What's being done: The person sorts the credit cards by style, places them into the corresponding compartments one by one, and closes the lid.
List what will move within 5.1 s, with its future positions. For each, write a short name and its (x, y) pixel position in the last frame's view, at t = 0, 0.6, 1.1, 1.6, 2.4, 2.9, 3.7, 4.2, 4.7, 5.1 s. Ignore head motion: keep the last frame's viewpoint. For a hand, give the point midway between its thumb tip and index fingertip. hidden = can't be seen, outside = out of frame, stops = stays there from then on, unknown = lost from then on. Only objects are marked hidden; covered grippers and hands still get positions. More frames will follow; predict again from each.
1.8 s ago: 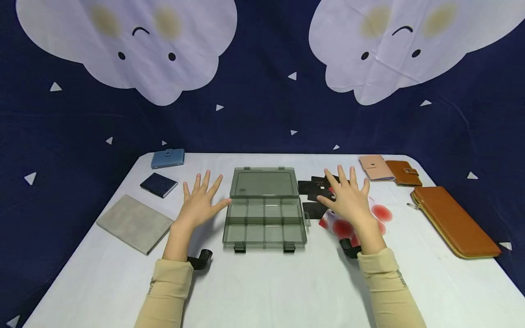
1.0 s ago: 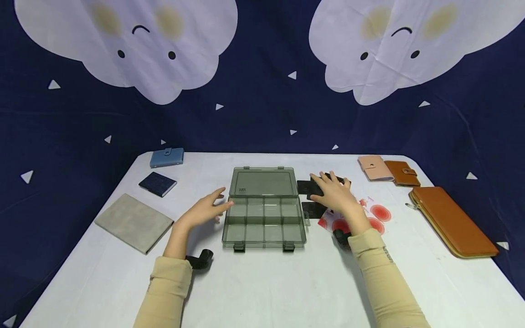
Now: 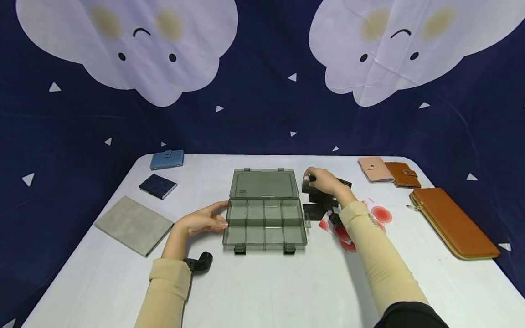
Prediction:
black credit card: (313, 187) (302, 176) (277, 188) (254, 205) (247, 213) stops
black credit card: (316, 211) (316, 211) (316, 211) (316, 211) (316, 211) (316, 211) (316, 211) (316, 211) (317, 209) (322, 202)
right hand: (308, 181) (299, 163) (278, 176) (262, 195) (257, 207) (256, 206) (306, 187) (315, 197) stops

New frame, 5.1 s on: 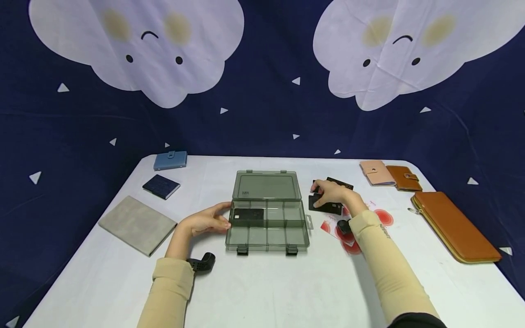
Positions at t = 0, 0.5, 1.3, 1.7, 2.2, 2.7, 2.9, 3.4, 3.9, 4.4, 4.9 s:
black credit card: (325, 204) (325, 200) (304, 186) (285, 201) (284, 212) stops
black credit card: (327, 199) (327, 199) (327, 199) (327, 199) (327, 199) (327, 199) (326, 200) (326, 201) (322, 206) (319, 207) (319, 194)
right hand: (315, 198) (316, 197) (310, 176) (296, 194) (292, 208) (292, 207) (295, 199) (321, 198) (317, 204) (316, 207) (316, 184)

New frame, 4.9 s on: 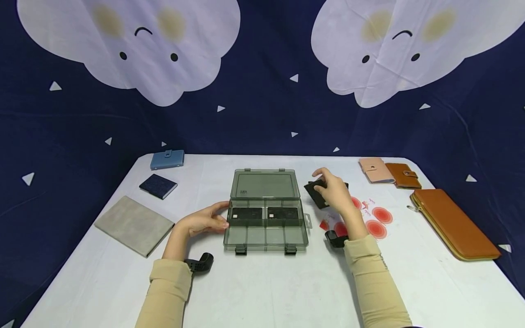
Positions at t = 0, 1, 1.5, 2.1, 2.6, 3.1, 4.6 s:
black credit card: (317, 193) (261, 193) (249, 208) (247, 212) stops
black credit card: (337, 183) (337, 183) (337, 183) (337, 183) (337, 183) (333, 185) (326, 176)
right hand: (315, 183) (271, 182) (259, 199) (257, 208) (292, 182) (329, 182) (330, 170)

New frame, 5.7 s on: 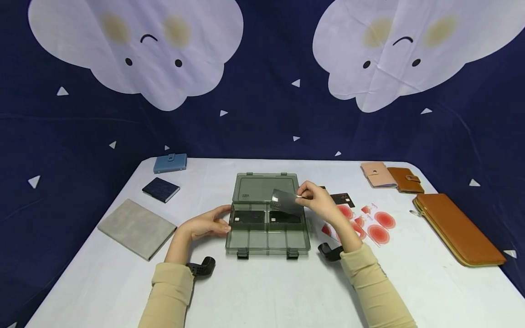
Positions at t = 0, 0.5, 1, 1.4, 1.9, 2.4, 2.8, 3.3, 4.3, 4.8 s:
black credit card: (286, 201) (285, 216) stops
black credit card: (316, 191) (316, 191) (316, 191) (316, 191) (313, 193) (317, 189) (305, 177) (279, 188) (250, 216) (249, 217)
right hand: (297, 198) (292, 213) (293, 214) (301, 195) (311, 193) (316, 186) (309, 169) (278, 179) (262, 209) (279, 199)

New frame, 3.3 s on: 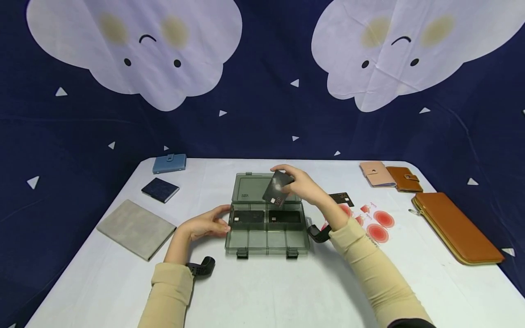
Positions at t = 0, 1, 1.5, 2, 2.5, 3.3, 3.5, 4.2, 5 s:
black credit card: (278, 188) (249, 216) stops
black credit card: (339, 200) (339, 200) (339, 200) (336, 199) (322, 193) (329, 195) (330, 195) (330, 195) (318, 185)
right hand: (277, 179) (262, 209) (279, 199) (329, 203) (319, 192) (323, 194) (324, 195) (325, 196) (315, 178)

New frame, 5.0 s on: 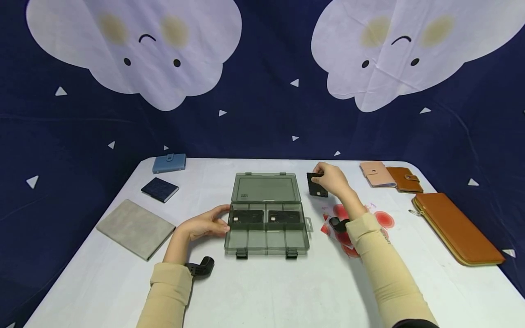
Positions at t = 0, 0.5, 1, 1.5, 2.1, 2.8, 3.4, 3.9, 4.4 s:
black credit card: (317, 185) (297, 189) (284, 211) (284, 216) stops
white card with red circle: (336, 211) (336, 211) (336, 211) (336, 211) (336, 211) (337, 205) (306, 184) (259, 217) (249, 239)
right hand: (314, 178) (306, 178) (290, 203) (289, 213) (322, 203) (345, 204) (314, 182) (269, 212) (262, 231)

